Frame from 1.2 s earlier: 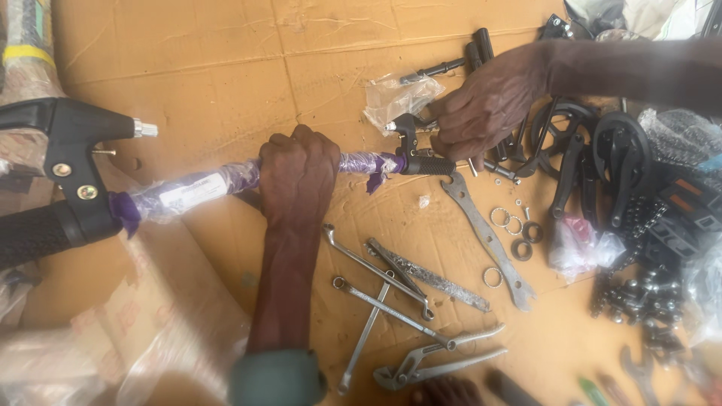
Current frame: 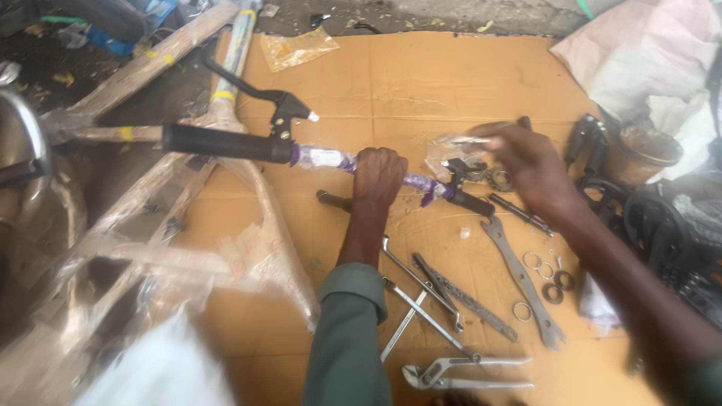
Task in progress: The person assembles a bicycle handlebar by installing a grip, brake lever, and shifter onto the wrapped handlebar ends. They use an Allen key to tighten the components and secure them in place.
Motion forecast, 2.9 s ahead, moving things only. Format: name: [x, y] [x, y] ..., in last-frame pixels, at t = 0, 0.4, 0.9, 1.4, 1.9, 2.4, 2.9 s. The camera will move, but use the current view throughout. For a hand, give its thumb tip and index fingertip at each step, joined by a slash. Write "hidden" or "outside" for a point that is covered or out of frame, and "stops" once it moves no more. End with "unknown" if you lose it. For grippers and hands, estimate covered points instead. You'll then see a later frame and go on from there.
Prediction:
purple wrapped handlebar with black grips and brake levers: [378, 169] [382, 170] [389, 169] [390, 174] [390, 170] [392, 173] [396, 183]
silver T-handle wrench: [476, 140] [336, 119] [336, 112] [334, 136] [340, 128] [348, 125] [343, 148]
left hand: [391, 165]/[390, 172] [397, 166]/[396, 170] [404, 166]/[402, 166] [405, 166]/[404, 163] [405, 170]/[403, 163] [407, 166]/[404, 156] [407, 167]/[406, 174]
right hand: [488, 150]/[475, 142] [352, 121]/[327, 114] [347, 124]/[315, 123] [322, 161]/[325, 131] [328, 97]/[333, 114] [375, 131]/[329, 119] [337, 132]/[350, 119]

